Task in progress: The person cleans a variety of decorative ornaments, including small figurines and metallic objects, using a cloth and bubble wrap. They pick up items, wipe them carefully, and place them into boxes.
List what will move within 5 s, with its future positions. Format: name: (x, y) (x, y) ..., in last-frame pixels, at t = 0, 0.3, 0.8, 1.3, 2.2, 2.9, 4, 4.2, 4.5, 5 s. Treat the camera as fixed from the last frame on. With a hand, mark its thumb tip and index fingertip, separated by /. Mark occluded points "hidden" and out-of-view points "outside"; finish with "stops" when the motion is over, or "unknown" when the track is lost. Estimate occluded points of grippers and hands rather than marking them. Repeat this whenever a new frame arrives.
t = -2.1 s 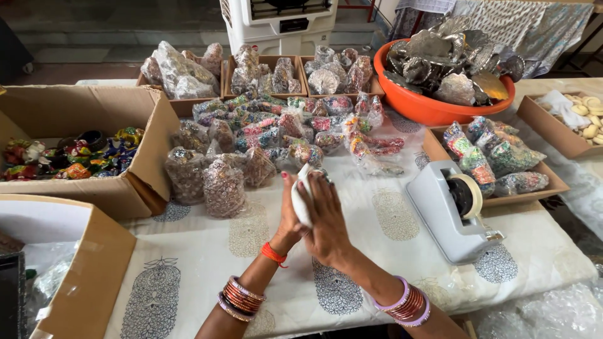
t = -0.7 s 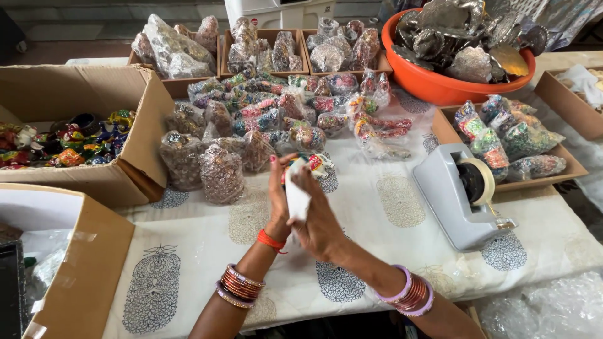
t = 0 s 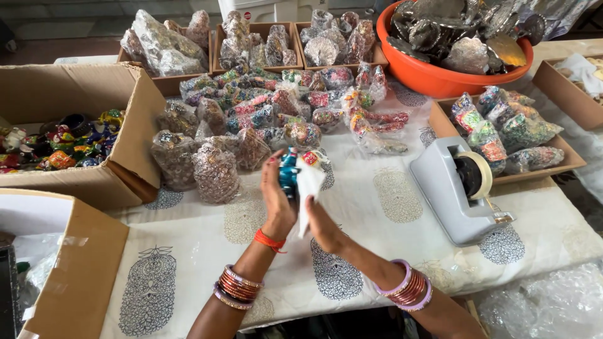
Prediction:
white cloth: (309, 188) (341, 155) (334, 160) (310, 172) (292, 174) (290, 175) (287, 172) (289, 165) (297, 173) (285, 170)
teal painted elephant figurine: (288, 173) (324, 187) (314, 189) (300, 191) (288, 183) (288, 182) (282, 178) (284, 178) (289, 183) (274, 158)
left hand: (279, 158)/(286, 150) (307, 170)/(318, 165) (305, 168)/(314, 167) (296, 168)/(311, 166) (287, 163)/(301, 166) (287, 162)/(300, 164) (275, 147)/(292, 151) (283, 152)/(298, 156) (285, 157)/(305, 155) (265, 153)/(279, 150)
right hand: (316, 192)/(300, 182) (341, 172)/(324, 157) (326, 174)/(334, 144) (305, 191)/(308, 155) (289, 196)/(296, 158) (286, 195)/(292, 157) (283, 195)/(283, 159) (289, 188)/(287, 151) (290, 195)/(294, 159) (280, 199)/(286, 159)

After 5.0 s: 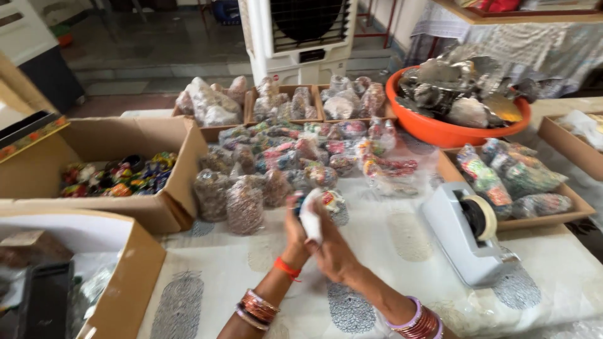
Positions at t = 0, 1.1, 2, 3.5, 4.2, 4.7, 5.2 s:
white cloth: (310, 216) (340, 249) (324, 228) (344, 206) (325, 218) stops
teal painted elephant figurine: (299, 204) (307, 210) (310, 215) (333, 223) (313, 209) stops
left hand: (291, 200)/(304, 197) (310, 211)/(298, 202) (316, 212)/(306, 203) (338, 225)/(336, 219) (317, 213)/(318, 207) stops
right hand: (304, 242)/(311, 206) (334, 262)/(333, 263) (322, 238)/(326, 215) (348, 217)/(351, 197) (322, 235)/(333, 207) (318, 238)/(327, 210) (320, 235)/(331, 206)

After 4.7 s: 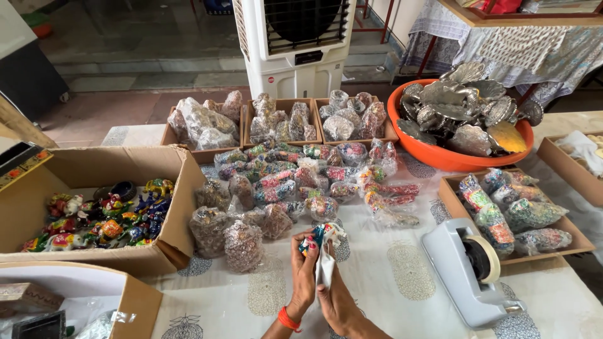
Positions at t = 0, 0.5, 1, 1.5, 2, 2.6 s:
white cloth: (326, 261) (328, 260) (327, 260) (327, 261) (326, 263) (339, 247)
teal painted elephant figurine: (312, 241) (314, 241) (312, 241) (313, 242) (311, 243) (327, 257)
left hand: (316, 246)/(316, 236) (317, 246)/(318, 238) (316, 246)/(315, 235) (315, 248)/(313, 235) (314, 247)/(311, 234) (320, 256)/(326, 245)
right hand: (321, 285)/(328, 245) (323, 281)/(333, 242) (321, 282)/(332, 241) (320, 282)/(334, 241) (318, 286)/(330, 243) (334, 275)/(343, 234)

